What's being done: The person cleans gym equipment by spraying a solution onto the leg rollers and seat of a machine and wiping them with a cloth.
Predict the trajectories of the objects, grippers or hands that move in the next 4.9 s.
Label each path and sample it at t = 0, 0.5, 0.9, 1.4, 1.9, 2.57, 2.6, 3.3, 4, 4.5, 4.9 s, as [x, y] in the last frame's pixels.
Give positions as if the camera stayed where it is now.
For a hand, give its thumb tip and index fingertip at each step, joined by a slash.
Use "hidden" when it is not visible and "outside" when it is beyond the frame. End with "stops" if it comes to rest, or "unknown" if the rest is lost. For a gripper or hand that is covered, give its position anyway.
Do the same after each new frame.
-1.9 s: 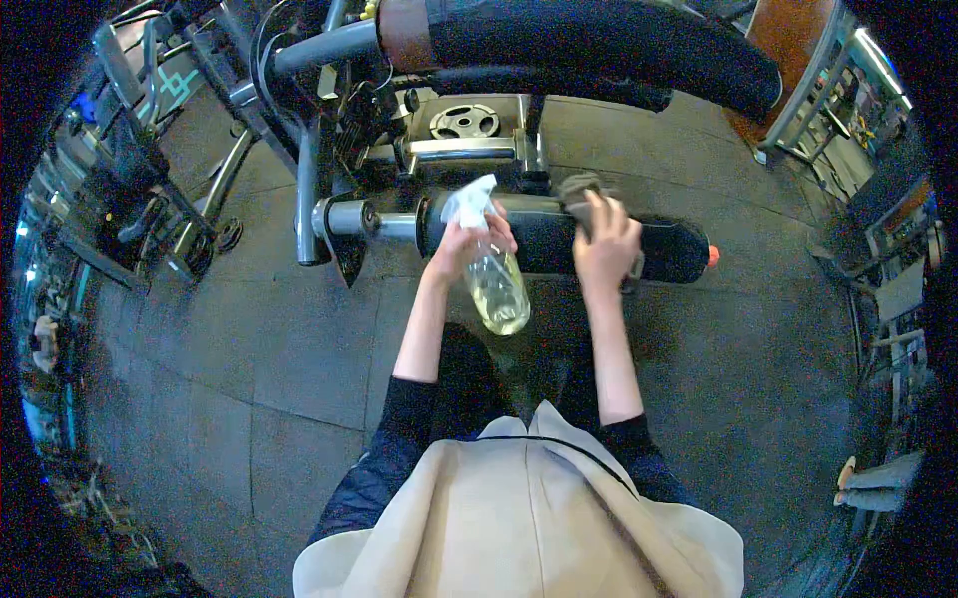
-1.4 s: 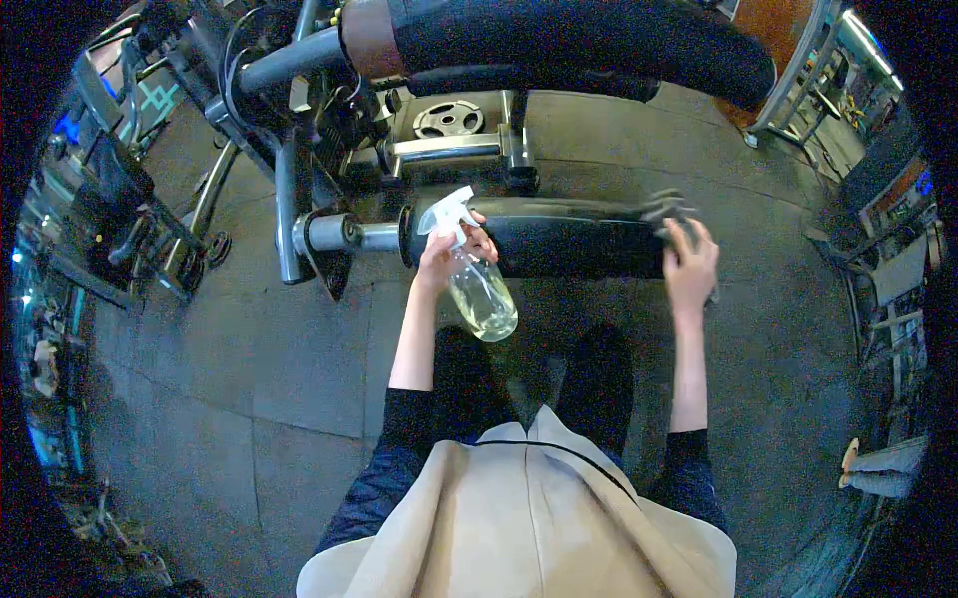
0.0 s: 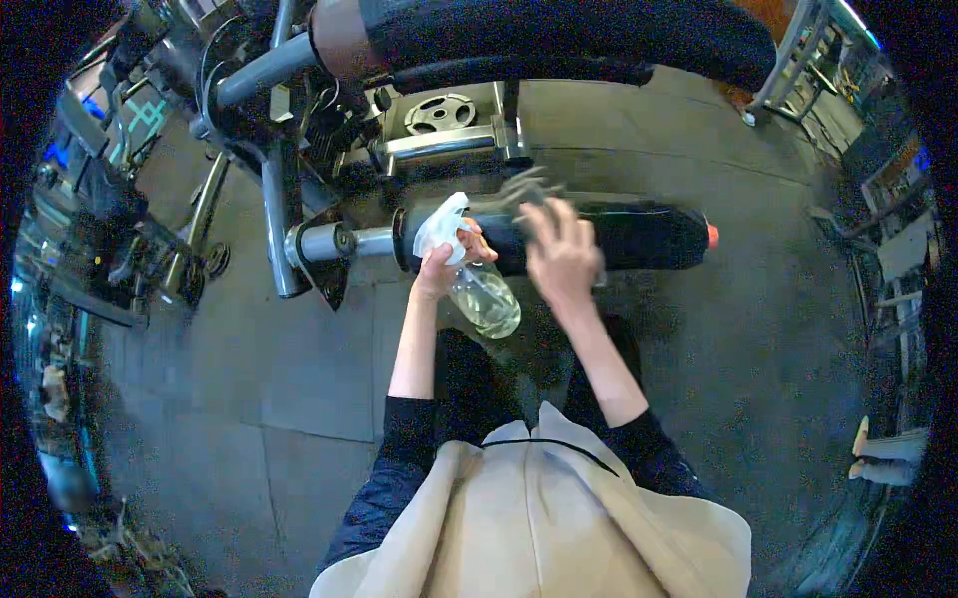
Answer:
dark grey cleaning cloth: [533, 202] [695, 208] [530, 193] [629, 205] [549, 194] [696, 216] [699, 216] [547, 212] [529, 198] [688, 195] [651, 191]
left hand: [447, 247]/[477, 227] [449, 251]/[478, 228] [445, 244]/[479, 224] [453, 249]/[479, 231] [453, 247]/[477, 222] [465, 253]/[480, 217] stops
right hand: [540, 240]/[530, 209] [695, 235]/[700, 207] [539, 231]/[526, 200] [645, 236]/[629, 209] [553, 219]/[549, 189] [688, 226]/[698, 201] [697, 225]/[708, 202] [572, 242]/[549, 219] [535, 223]/[531, 201] [695, 213]/[694, 190] [651, 209]/[654, 189]

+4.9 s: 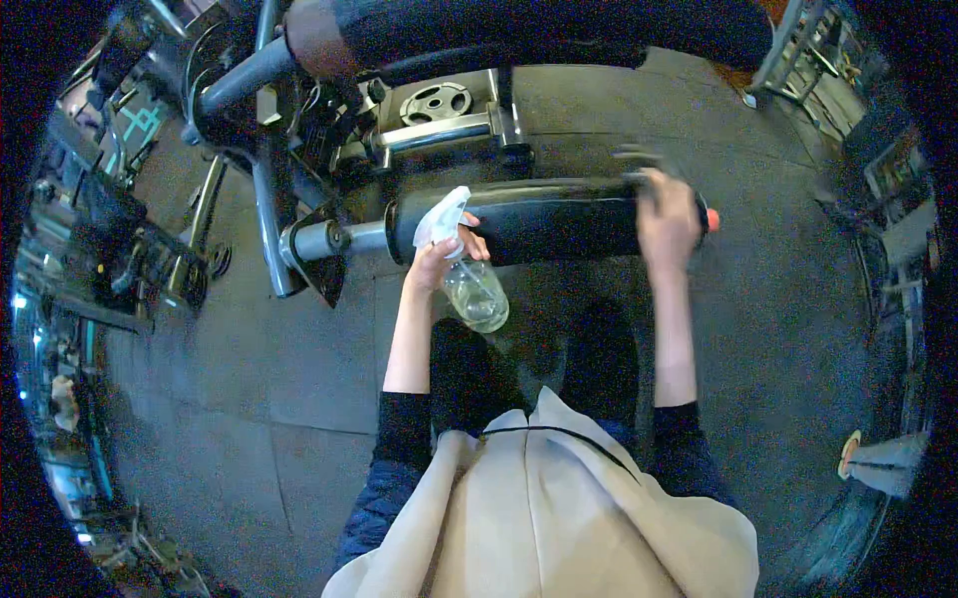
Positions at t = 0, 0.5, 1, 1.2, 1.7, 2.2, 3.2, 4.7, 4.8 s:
clear spray bottle with white trigger: [469, 275] [469, 275] [471, 274] [468, 276] [470, 281] [475, 293] [503, 327] [422, 296] [424, 295]
dark grey cleaning cloth: [645, 176] [543, 249] [675, 219] [526, 201] [643, 183] [488, 187] [664, 198] [451, 214] [428, 214]
left hand: [454, 245]/[474, 220] [454, 244]/[472, 219] [454, 244]/[474, 219] [450, 241]/[474, 219] [452, 238]/[474, 219] [470, 253]/[479, 232] [503, 267]/[511, 256] [384, 257]/[415, 231] [385, 257]/[413, 235]
right hand: [646, 195]/[649, 174] [547, 275]/[543, 265] [668, 241]/[691, 222] [542, 234]/[537, 194] [658, 202]/[654, 173] [506, 204]/[497, 176] [666, 209]/[675, 179] [474, 241]/[453, 206] [417, 242]/[411, 211]

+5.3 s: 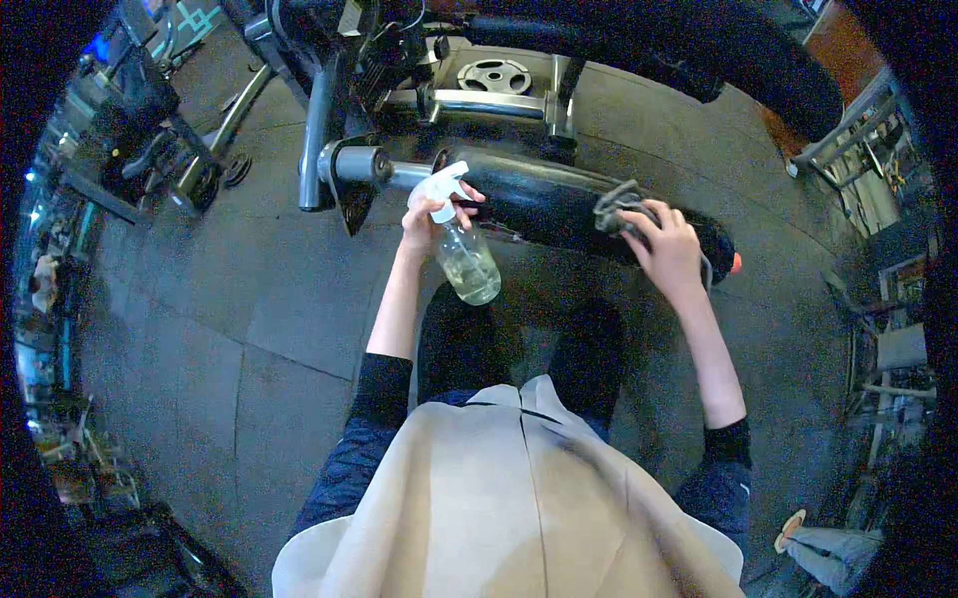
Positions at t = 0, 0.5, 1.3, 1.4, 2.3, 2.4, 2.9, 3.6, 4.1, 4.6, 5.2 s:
dark grey cleaning cloth: [629, 214] [610, 192] [625, 190] [703, 224] [604, 181] [593, 177] [470, 151] [647, 196] [654, 202] [597, 176] [445, 146]
right hand: [629, 236]/[626, 214] [613, 214]/[607, 189] [630, 206]/[625, 187] [709, 240]/[707, 220] [610, 193]/[603, 175] [598, 191]/[591, 172] [476, 172]/[469, 155] [647, 207]/[650, 188] [655, 219]/[656, 197] [601, 195]/[594, 173] [443, 159]/[446, 142]

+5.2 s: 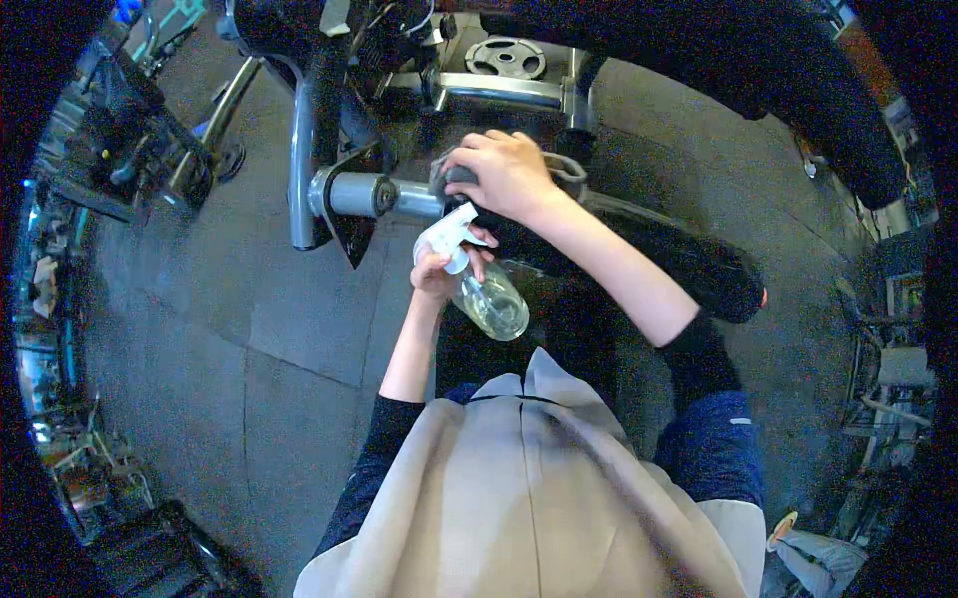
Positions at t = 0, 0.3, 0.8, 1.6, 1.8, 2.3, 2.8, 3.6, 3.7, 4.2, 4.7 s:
clear spray bottle with white trigger: [482, 284] [480, 291] [480, 292] [470, 290] [451, 304] [462, 320] [473, 298] [465, 295] stops
dark grey cleaning cloth: [458, 175] [482, 179] [736, 293] [511, 224] [492, 212] [495, 188] [514, 231] [498, 176] [509, 221] [498, 168] [510, 166]
left hand: [443, 261]/[479, 228] [444, 261]/[480, 229] [443, 260]/[479, 228] [434, 263]/[476, 230] [420, 282]/[464, 253] [445, 316]/[468, 260] [441, 283]/[454, 213] stops
right hand: [456, 191]/[459, 170] [478, 192]/[486, 169] [727, 306]/[738, 291] [511, 245]/[503, 238] [496, 234]/[491, 218] [492, 204]/[500, 184] [529, 252]/[520, 234] [496, 193]/[508, 173] [523, 258]/[515, 230] [498, 164]/[513, 153] [504, 155]/[521, 148]

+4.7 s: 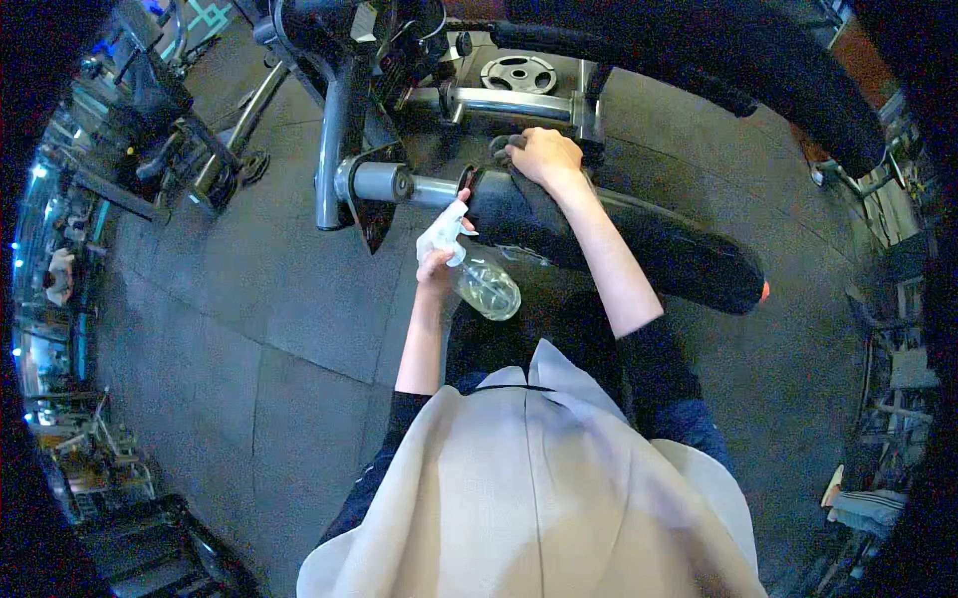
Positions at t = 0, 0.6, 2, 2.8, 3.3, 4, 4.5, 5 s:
dark grey cleaning cloth: [516, 163] [558, 230] [583, 196] [577, 176] [603, 206] [592, 177] [637, 226] [630, 203]
right hand: [511, 152]/[526, 147] [569, 256]/[562, 226] [583, 204]/[593, 175] [582, 175]/[594, 155] [601, 231]/[612, 198] [584, 179]/[594, 185] [637, 251]/[653, 233] [633, 192]/[646, 175]

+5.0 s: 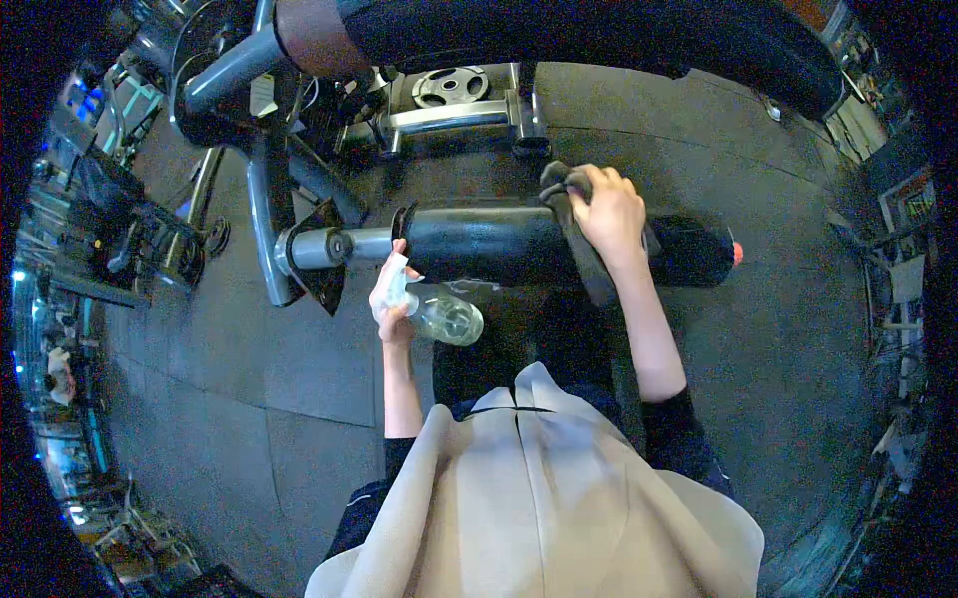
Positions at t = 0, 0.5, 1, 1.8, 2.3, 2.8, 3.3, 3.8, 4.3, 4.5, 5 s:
dark grey cleaning cloth: [570, 205] [557, 188] [562, 195] [585, 202] [591, 193] [634, 237] [620, 207] [623, 202] [662, 235] [665, 203] [644, 199]
right hand: [571, 193]/[581, 171] [542, 194]/[556, 202] [557, 200]/[576, 180] [575, 195]/[581, 185] [570, 186]/[575, 193] [610, 272]/[632, 242] [606, 193]/[612, 193] [604, 194]/[612, 198] [648, 270]/[667, 237] [671, 204]/[677, 169] [633, 193]/[641, 204]

